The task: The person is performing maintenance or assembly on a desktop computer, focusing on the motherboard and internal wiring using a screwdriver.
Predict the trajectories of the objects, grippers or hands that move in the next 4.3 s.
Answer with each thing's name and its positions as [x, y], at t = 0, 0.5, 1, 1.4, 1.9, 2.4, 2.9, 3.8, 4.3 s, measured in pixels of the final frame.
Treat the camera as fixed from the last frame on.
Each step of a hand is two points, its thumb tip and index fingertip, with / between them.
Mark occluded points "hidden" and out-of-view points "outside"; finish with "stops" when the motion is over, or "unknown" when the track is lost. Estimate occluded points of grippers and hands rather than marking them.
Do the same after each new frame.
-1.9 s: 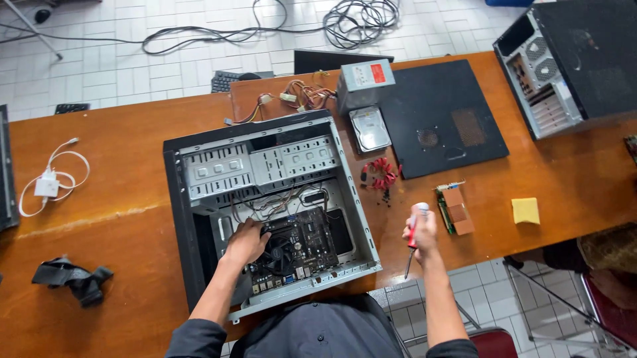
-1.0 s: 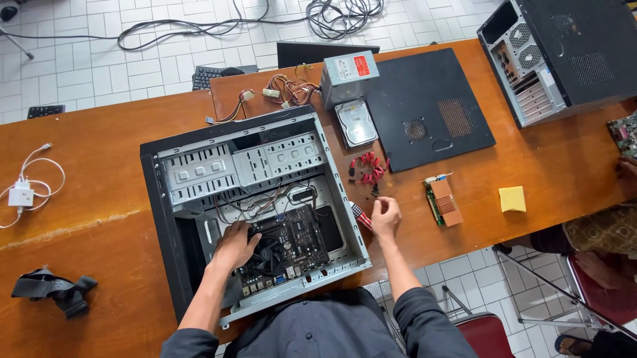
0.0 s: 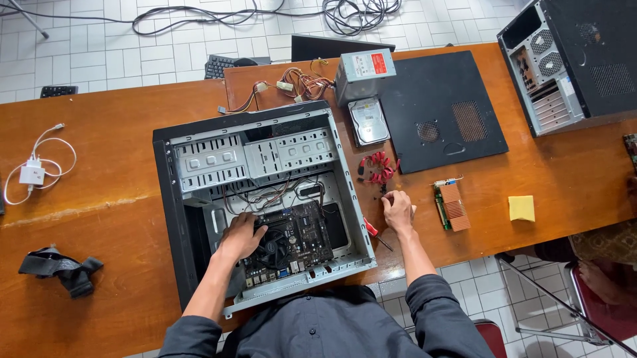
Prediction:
red and white flag-pattern screwdriver: [373, 231] [373, 231] [373, 231] [390, 222] [412, 210] [434, 198] [359, 224] [347, 222] [326, 222]
small black screw: hidden [392, 194] [323, 224] [308, 221] [256, 219] [267, 227] [278, 247] [274, 236] [259, 233]
left hand: [262, 225]/[255, 219] [266, 227]/[260, 217] [317, 227]/[317, 218] [305, 226]/[307, 222] [253, 221]/[248, 217] [264, 233]/[260, 225] [283, 251]/[280, 244] [273, 239]/[272, 235] [262, 236]/[259, 230]
right hand: [382, 199]/[386, 198] [391, 191]/[392, 193] [326, 220]/[325, 225] [323, 217]/[320, 221] [365, 225]/[364, 218] [429, 192]/[436, 195] [363, 230]/[376, 203] [345, 230]/[358, 208] [342, 223]/[341, 207]

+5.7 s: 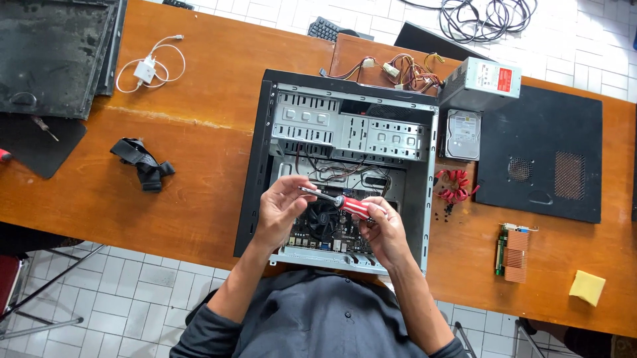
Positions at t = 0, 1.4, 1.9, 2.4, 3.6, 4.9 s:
red and white flag-pattern screwdriver: [348, 205] [306, 225] hidden hidden hidden hidden
left hand: [306, 200]/[307, 178] [263, 171]/[275, 167] [279, 193]/[289, 189] [279, 238]/[296, 204] [297, 241]/[297, 205] [265, 218]/[277, 197]
right hand: [371, 205]/[364, 201] [305, 234]/[306, 219] [286, 236]/[293, 225] [278, 235]/[292, 208] [291, 234]/[288, 219] [287, 228]/[293, 231]

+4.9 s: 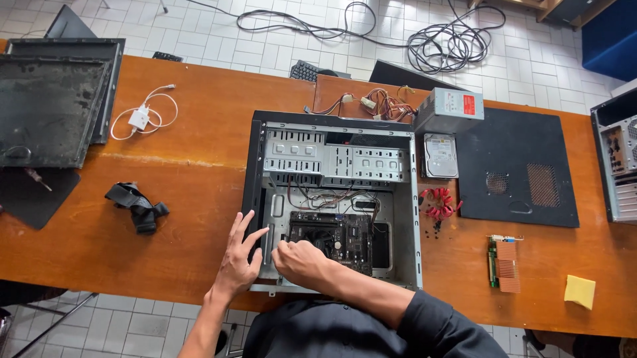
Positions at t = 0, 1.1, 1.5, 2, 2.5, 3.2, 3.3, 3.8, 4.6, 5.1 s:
right hand: [280, 258]/[286, 261] [280, 268]/[280, 262] [282, 260]/[281, 246] [285, 262]/[295, 251] [284, 262]/[288, 253] [284, 256]/[283, 254] [284, 255]/[285, 253] [281, 259]/[280, 257] [280, 262]/[280, 258] [286, 264]/[284, 250]

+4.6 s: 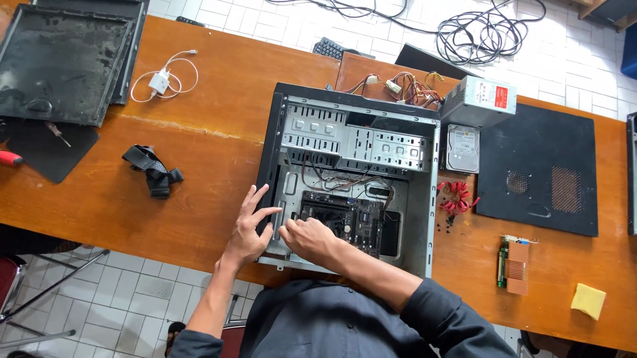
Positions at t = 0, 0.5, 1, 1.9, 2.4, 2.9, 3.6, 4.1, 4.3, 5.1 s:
red and white flag-pattern screwdriver: hidden hidden hidden [390, 208] [405, 213] [402, 214] [337, 231] [316, 233] stops
left hand: [271, 226]/[284, 212] [271, 226]/[284, 211] [271, 226]/[283, 211] [320, 200]/[306, 188] [319, 204]/[303, 191] [321, 205]/[305, 193] [308, 191]/[306, 178] [285, 195]/[287, 186] stops
right hand: [291, 239]/[290, 235] [296, 242]/[295, 228] [289, 246]/[291, 229] [395, 218]/[407, 203] [415, 220]/[426, 210] [411, 220]/[422, 211] [341, 236]/[345, 221] [313, 243]/[314, 226] stops

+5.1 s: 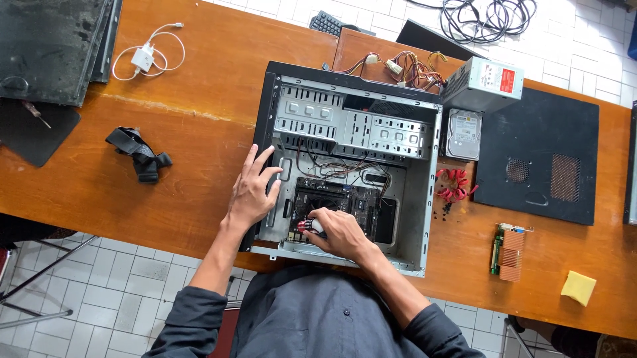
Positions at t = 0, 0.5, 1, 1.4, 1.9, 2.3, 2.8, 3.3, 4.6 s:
red and white flag-pattern screwdriver: [310, 226] [311, 224] [305, 229] hidden hidden hidden hidden hidden [465, 261]
right hand: [306, 233]/[309, 218] [306, 231]/[311, 216] [301, 240]/[302, 224] [288, 227]/[291, 214] [277, 232]/[286, 212] [284, 227]/[293, 218] [289, 227]/[296, 220] [289, 223]/[291, 219] [455, 243]/[460, 247]

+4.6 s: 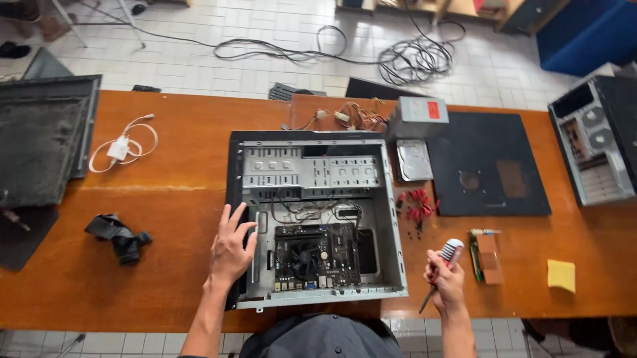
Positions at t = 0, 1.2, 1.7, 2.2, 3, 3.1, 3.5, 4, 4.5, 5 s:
red and white flag-pattern screwdriver: [443, 268] [418, 234] [420, 236] [382, 231] [341, 243] [346, 236] [397, 228] [402, 236] [393, 240] [387, 241]
small black screw: hidden hidden hidden hidden [323, 244] [322, 239] [323, 229] [335, 231] [335, 235] [329, 240]
left hand: [255, 234]/[256, 226] [254, 235]/[257, 226] [253, 232]/[258, 225] [319, 242]/[320, 232] [323, 246]/[326, 242] [319, 241]/[322, 237] [322, 231]/[320, 228] [333, 235]/[334, 230] [332, 242]/[333, 236] [328, 244]/[329, 237]
right hand: [429, 254]/[435, 257] [410, 235]/[416, 241] [411, 240]/[415, 246] [363, 222]/[374, 228] [322, 245]/[338, 251] [329, 236]/[345, 248] [404, 222]/[403, 219] [416, 236]/[417, 224] [398, 241]/[404, 232] [395, 240]/[397, 233]

